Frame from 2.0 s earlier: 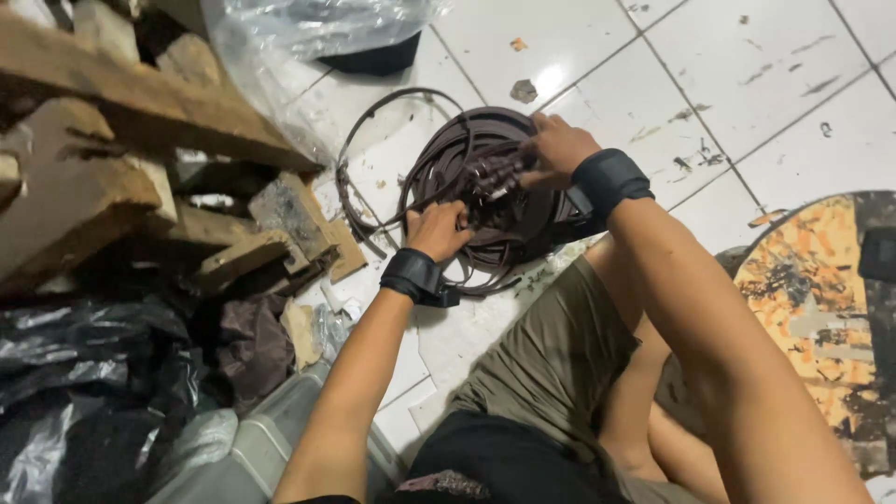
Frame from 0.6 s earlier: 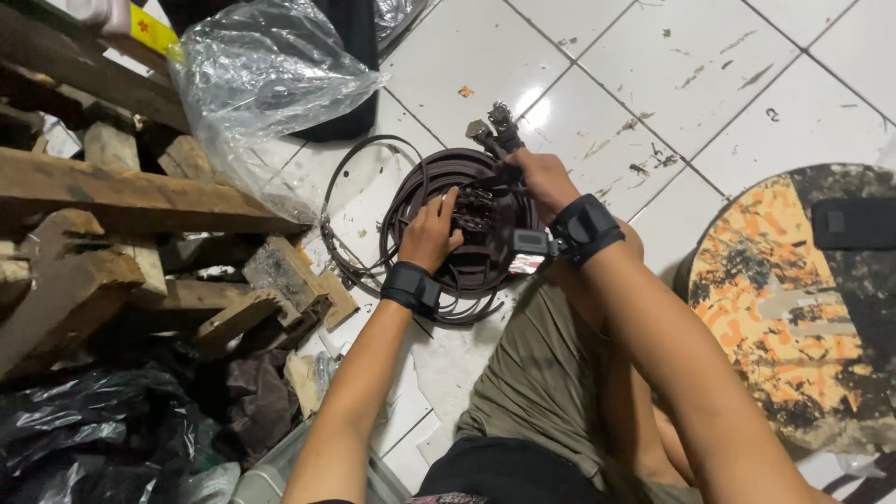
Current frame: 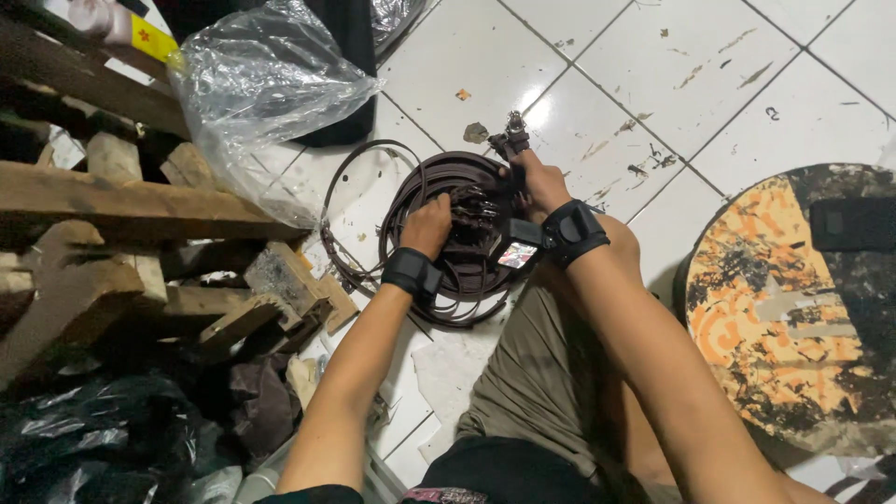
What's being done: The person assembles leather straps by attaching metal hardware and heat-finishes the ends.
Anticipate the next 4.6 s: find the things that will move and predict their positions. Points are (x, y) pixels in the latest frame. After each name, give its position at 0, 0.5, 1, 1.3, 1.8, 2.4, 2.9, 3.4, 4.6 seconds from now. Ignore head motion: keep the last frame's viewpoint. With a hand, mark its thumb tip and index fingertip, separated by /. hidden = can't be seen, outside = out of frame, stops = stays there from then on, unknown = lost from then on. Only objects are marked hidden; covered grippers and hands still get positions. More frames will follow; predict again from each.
bundle of brown leather straps: (465, 207) (462, 201) (513, 161) (633, 216) (749, 310) (839, 391) (783, 294) (834, 305) (825, 295)
left hand: (441, 210)/(441, 208) (440, 201)/(442, 176) (589, 191)/(575, 176) (744, 287)/(771, 238) (824, 395)/outside (650, 254)/(674, 223) (530, 37)/(540, 13) outside (875, 373)/(894, 360)
right hand: (517, 156)/(508, 169) (526, 157)/(515, 167) (608, 203)/(595, 196) (749, 270)/(730, 272) outside outside outside outside outside

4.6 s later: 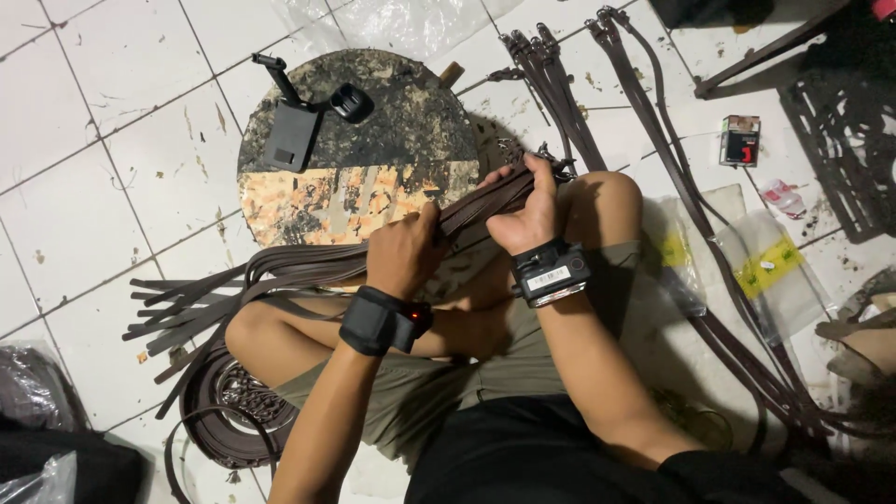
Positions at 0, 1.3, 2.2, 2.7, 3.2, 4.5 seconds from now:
bundle of brown leather straps: (357, 262) (326, 220) (415, 211) (428, 324) hidden (401, 339)
left hand: (440, 233)/(428, 221) (108, 267)/(103, 255) (264, 261)/(260, 231) (205, 362)/(209, 319) unknown
right hand: (530, 155)/(517, 168) (459, 173)/(451, 173) (585, 141)/(572, 151) (682, 222)/(670, 227) (696, 238)/(680, 267) (683, 258)/(679, 270)

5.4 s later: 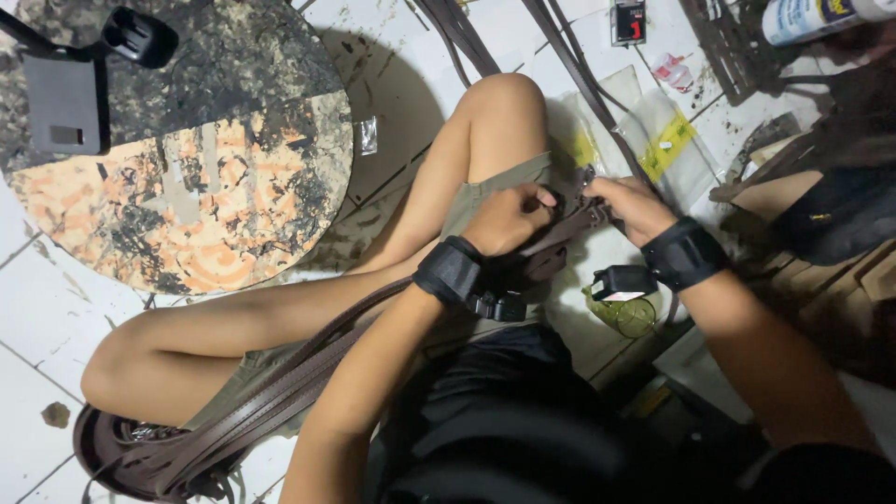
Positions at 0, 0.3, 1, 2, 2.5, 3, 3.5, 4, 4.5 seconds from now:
bundle of brown leather straps: (329, 357) (341, 354) (334, 361) (371, 353) stops
single brown leather strap with clasp: (378, 297) (385, 295) (381, 303) (151, 353) (52, 401) (154, 291) (202, 254) (198, 264) hidden
left hand: (546, 214)/(548, 204) (566, 224)/(562, 210) (537, 197)/(535, 200) (33, 421)/(51, 435) outside (328, 191)/(319, 180) (322, 168)/(309, 152) (314, 167)/(306, 151) (331, 179)/(323, 166)
right hand: (591, 188)/(590, 197) (598, 176)/(593, 188) (608, 176)/(592, 166) (364, 174)/(359, 168) (387, 148)/(380, 139) (360, 164)/(354, 159) (346, 169)/(344, 176) (348, 171)/(352, 177) (359, 178)/(363, 181)

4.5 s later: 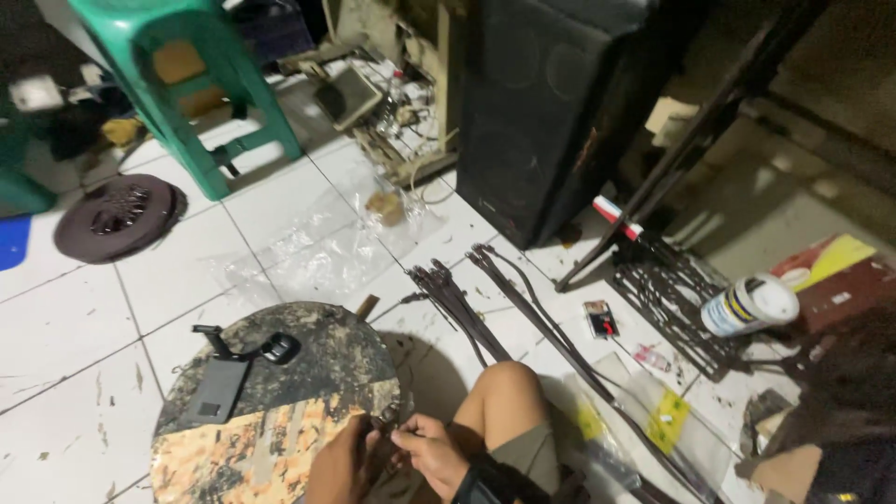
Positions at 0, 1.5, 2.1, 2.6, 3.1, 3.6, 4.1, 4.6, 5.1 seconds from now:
single brown leather strap with clasp: hidden outside outside outside (305, 474) (346, 485) outside outside outside
left hand: (375, 436)/(370, 426) (377, 423)/(368, 416) (339, 452)/(329, 429) (333, 451)/(317, 428) (391, 400)/(374, 387) (439, 401)/(429, 387) (387, 483)/(378, 488) (365, 487)/(353, 494) (359, 497)/outside
right hand: (395, 435)/(398, 437) outside (399, 447)/(392, 428) (337, 451)/(326, 430) (429, 378)/(436, 372) unknown

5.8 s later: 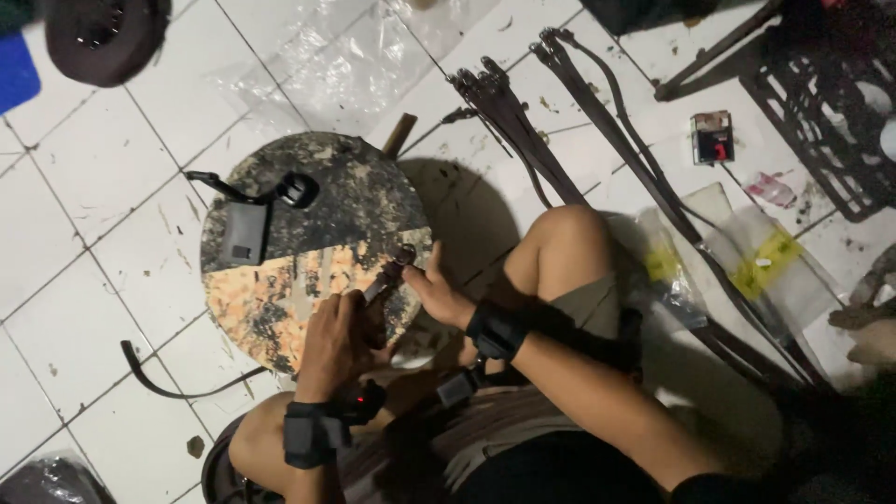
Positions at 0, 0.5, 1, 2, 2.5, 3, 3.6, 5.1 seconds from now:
single brown leather strap with clasp: (266, 370) (316, 374) (312, 404) (311, 402) (377, 367) (306, 435) (298, 420) (307, 431)
round worn orange and black work table: (316, 249) (333, 232) (378, 248) (363, 309) stops
left hand: (392, 344)/(361, 298) (396, 336)/(371, 284) (397, 344)/(370, 287) (389, 297)/(367, 287) (380, 296)/(373, 297) (368, 287)/(357, 279) (374, 276)/(359, 272) (372, 291)/(365, 289)
right hand: (407, 269)/(438, 241) (414, 263)/(414, 238) (446, 268)/(434, 225) (627, 268)/(628, 272) (684, 380)/(681, 375) (673, 357)/(693, 363) (417, 252)/(416, 250) (395, 233)/(396, 228)

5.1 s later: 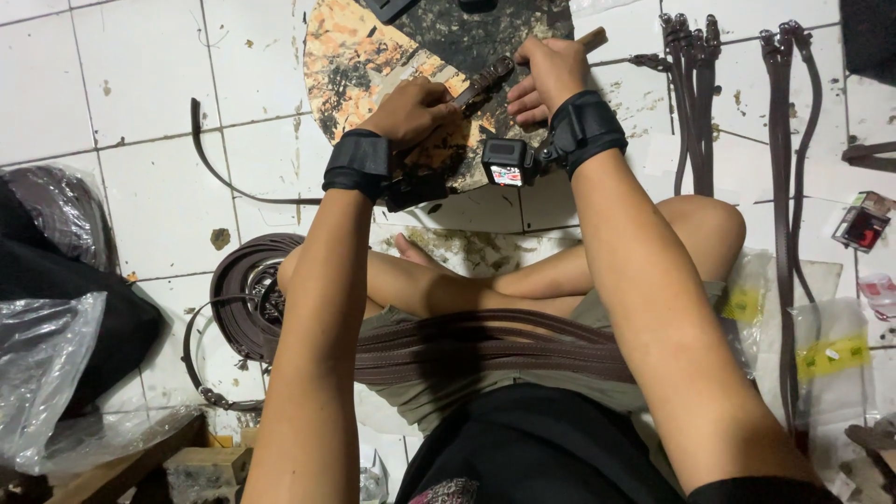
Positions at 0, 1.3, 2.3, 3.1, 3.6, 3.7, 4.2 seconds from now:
single brown leather strap with clasp: (319, 202) (311, 199) (440, 133) (430, 103) (317, 190) (324, 195) (436, 171)
left hand: (457, 108)/(448, 107) (450, 110)/(442, 102) (476, 117)/(482, 66) (472, 129)/(467, 103) (458, 146)/(448, 120) (465, 140)/(446, 119) (553, 117)/(541, 79)
right hand: (522, 51)/(520, 56) (519, 53)/(516, 57) (490, 37)/(496, 54) (462, 52)/(477, 47) (481, 86)/(487, 89) (495, 83)/(500, 89) (557, 81)/(559, 94)

